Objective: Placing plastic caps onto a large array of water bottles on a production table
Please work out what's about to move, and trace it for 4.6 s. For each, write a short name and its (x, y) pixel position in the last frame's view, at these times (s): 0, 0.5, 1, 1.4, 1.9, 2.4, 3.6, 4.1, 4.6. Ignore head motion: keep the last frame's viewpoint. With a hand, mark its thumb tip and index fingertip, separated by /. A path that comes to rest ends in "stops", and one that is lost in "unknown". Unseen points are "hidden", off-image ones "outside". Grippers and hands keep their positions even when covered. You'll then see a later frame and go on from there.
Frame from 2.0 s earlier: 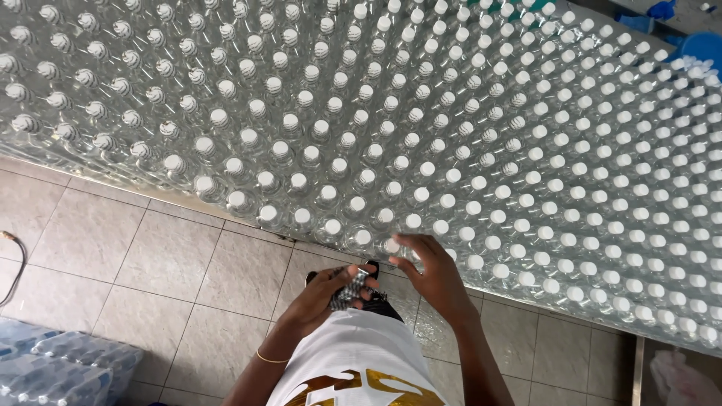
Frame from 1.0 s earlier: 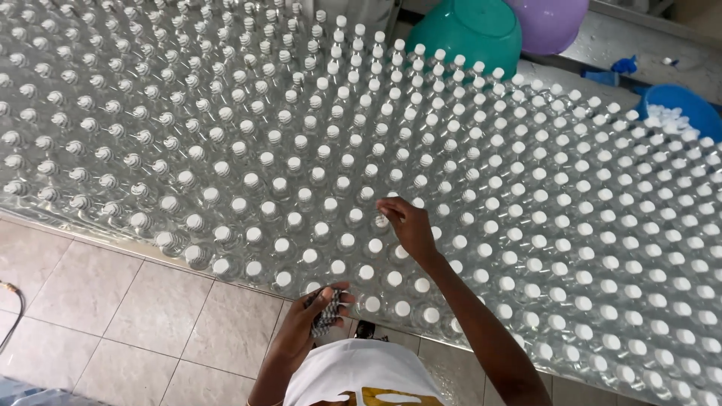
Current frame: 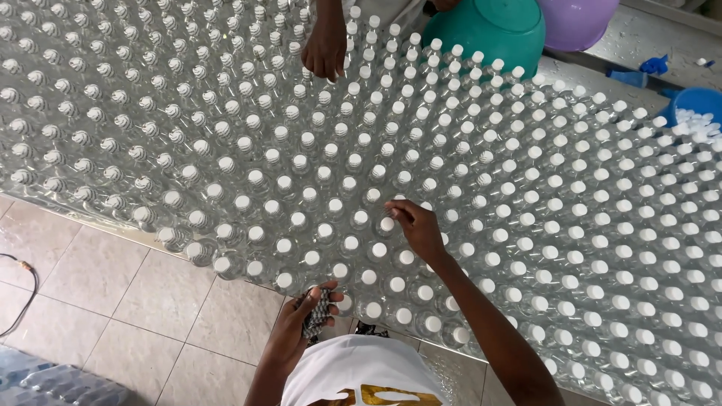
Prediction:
bundle of striped plastic cap seals: (317, 314) (317, 314) (314, 315) (316, 316) (323, 315) (344, 328) (331, 318) stops
clear striped cap seal: hidden hidden hidden hidden hidden (353, 303) (376, 246) stops
left hand: (317, 292)/(335, 285) (317, 294)/(335, 286) (313, 295)/(332, 287) (314, 296)/(332, 288) (317, 297)/(338, 287) (352, 306)/(368, 309) (332, 301)/(348, 304) stops
right hand: (394, 211)/(387, 205) (394, 211)/(388, 205) (391, 228)/(392, 216) (389, 229)/(390, 227) (390, 235)/(389, 217) (354, 309)/(349, 297) (380, 241)/(372, 235) (379, 258)/(381, 249) (381, 259)/(378, 241)

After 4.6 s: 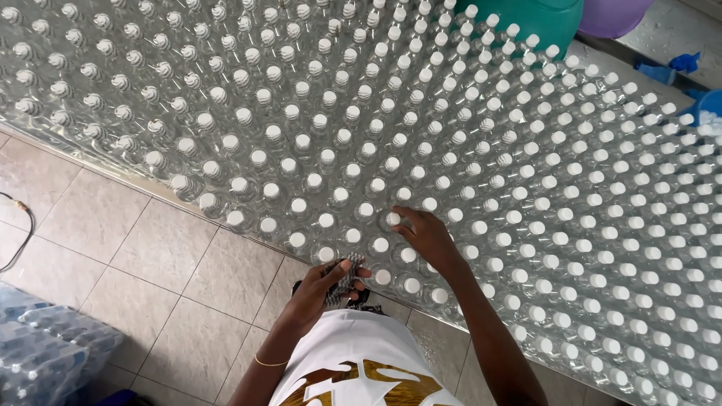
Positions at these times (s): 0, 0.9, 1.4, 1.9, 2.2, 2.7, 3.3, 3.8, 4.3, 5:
bundle of striped plastic cap seals: (343, 283) (352, 295) (340, 289) (333, 287) (329, 291) (309, 302) (294, 315) (324, 321) (352, 331) (338, 322)
clear striped cap seal: hidden (367, 272) (383, 243) stops
clear striped cap seal: hidden hidden hidden hidden hidden hidden hidden hidden (370, 306) (385, 270)
left hand: (347, 263)/(363, 264) (365, 275)/(381, 283) (351, 268)/(367, 266) (336, 267)/(355, 265) (335, 271)/(354, 269) (313, 285)/(336, 279) (304, 297)/(325, 299) (331, 299)/(350, 302) (366, 312)/(382, 314) (352, 302)/(363, 295)
right hand: (394, 228)/(392, 210) (368, 280)/(367, 258) (389, 244)/(388, 237) (386, 246)/(385, 241) (382, 254)/(384, 248) (381, 254)/(377, 229) (380, 258)/(379, 237) (381, 255)/(375, 235) (370, 316)/(369, 293) (385, 270)/(381, 257)

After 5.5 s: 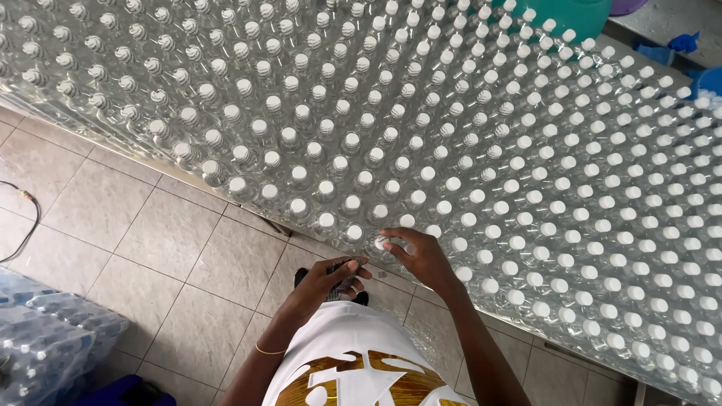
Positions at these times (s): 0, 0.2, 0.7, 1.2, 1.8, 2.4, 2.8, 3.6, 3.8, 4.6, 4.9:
bundle of striped plastic cap seals: (341, 284) (341, 285) (339, 286) (350, 291) (371, 301) (390, 310) (413, 294) (394, 262) (399, 264) (404, 269) (412, 261)
clear striped cap seal: hidden hidden hidden hidden hidden hidden (430, 275) (439, 165) (432, 168) (427, 172) (440, 168)
left hand: (354, 263)/(366, 261) (354, 264)/(364, 261) (351, 264)/(362, 261) (364, 268)/(374, 266) (379, 280)/(390, 272) (401, 289)/(411, 285) (434, 283)/(441, 288) (406, 239)/(419, 241) (406, 243)/(419, 240) (410, 246)/(420, 241) (419, 239)/(430, 236)
right hand: (384, 247)/(380, 233) (391, 239)/(386, 231) (384, 251)/(383, 244) (382, 252)/(387, 244) (386, 255)/(381, 228) (397, 258)/(391, 236) (428, 284)/(430, 271) (451, 165)/(447, 156) (437, 162)/(431, 155) (427, 183)/(428, 161) (441, 191)/(439, 175)

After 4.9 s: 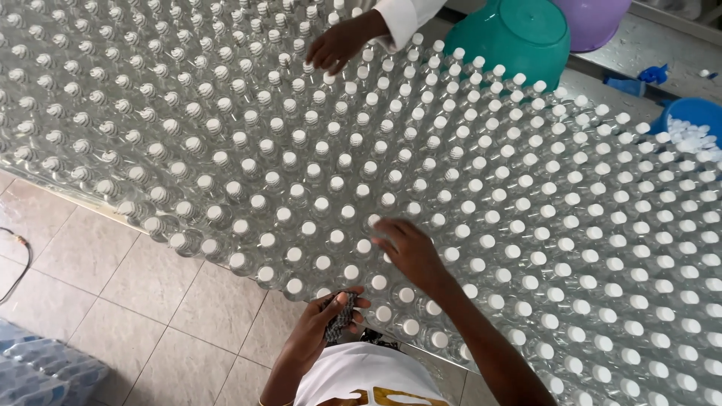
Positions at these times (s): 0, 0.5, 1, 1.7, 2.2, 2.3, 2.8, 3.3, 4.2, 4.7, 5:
bundle of striped plastic cap seals: (340, 319) (369, 319) (360, 314) (345, 311) (343, 311) (344, 312) (348, 311) (353, 311) (356, 308) (360, 305) (375, 318)
clear striped cap seal: hidden (385, 295) (380, 279) (405, 225) stops
left hand: (345, 297)/(363, 291) (384, 302)/(400, 309) (371, 292)/(387, 302) (350, 289)/(367, 285) (348, 288)/(366, 285) (350, 289)/(366, 285) (352, 287)/(370, 285) (360, 289)/(377, 287) (362, 288)/(379, 287) (368, 284)/(384, 283) (393, 300)/(406, 306)
right hand: (377, 243)/(374, 227) (381, 301)/(384, 290) (386, 276)/(379, 260) (413, 222)/(408, 216) (408, 223)/(402, 218) (409, 224)/(403, 218) (402, 241)/(401, 223) (400, 240)/(398, 212) (399, 245)/(395, 221) (411, 246)/(405, 234) (387, 302)/(385, 291)

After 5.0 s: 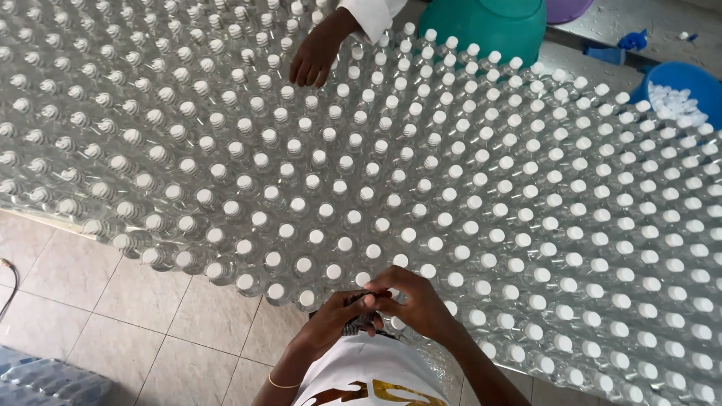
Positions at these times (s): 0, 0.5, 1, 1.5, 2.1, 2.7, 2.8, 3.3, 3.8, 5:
bundle of striped plastic cap seals: (359, 318) (366, 318) (357, 307) (358, 311) (383, 316) (377, 327) (376, 330) (344, 349) (300, 337) (274, 340)
clear striped cap seal: (370, 293) (384, 292) (415, 231) (413, 231) (414, 232) (412, 233) (414, 237) hidden hidden hidden
clear striped cap seal: hidden hidden hidden hidden hidden hidden hidden (359, 324) (339, 253) (346, 245)
left hand: (375, 299)/(391, 302) (386, 299)/(401, 304) (368, 285)/(383, 281) (364, 288)/(378, 282) (385, 295)/(397, 289) (381, 304)/(393, 296) (380, 307)/(394, 299) (357, 331)/(376, 335) (302, 318)/(328, 310) (273, 320)/(296, 311)
right hand: (370, 301)/(368, 289) (384, 299)/(383, 288) (425, 231)/(423, 227) (418, 230)/(413, 223) (415, 240)/(416, 237) (413, 251)/(415, 235) (405, 276)/(406, 264) (362, 324)/(363, 319) (347, 256)/(343, 247) (345, 251)/(346, 243)

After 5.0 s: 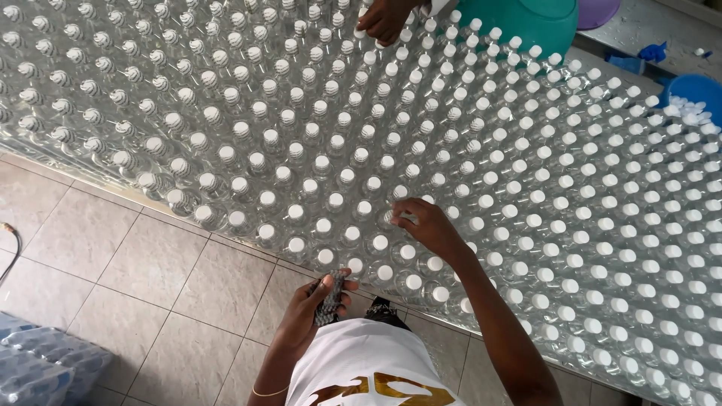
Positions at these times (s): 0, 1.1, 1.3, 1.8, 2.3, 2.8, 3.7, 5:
bundle of striped plastic cap seals: (328, 300) (348, 300) (360, 311) (363, 312) (340, 307) (347, 303) (351, 304) (342, 309)
clear striped cap seal: hidden hidden (372, 288) (391, 276) (416, 221) (420, 223) (417, 225) hidden
left hand: (330, 280)/(348, 275) (353, 281)/(371, 279) (373, 293)/(391, 296) (378, 294)/(392, 297) (346, 287)/(362, 285) (355, 283)/(370, 282) stops
right hand: (393, 222)/(394, 215) (394, 241)/(391, 222) (375, 303)/(368, 282) (396, 281)/(393, 266) (421, 220)/(416, 211) (431, 221)/(424, 210) (417, 237)/(422, 216) (391, 238)/(391, 228)

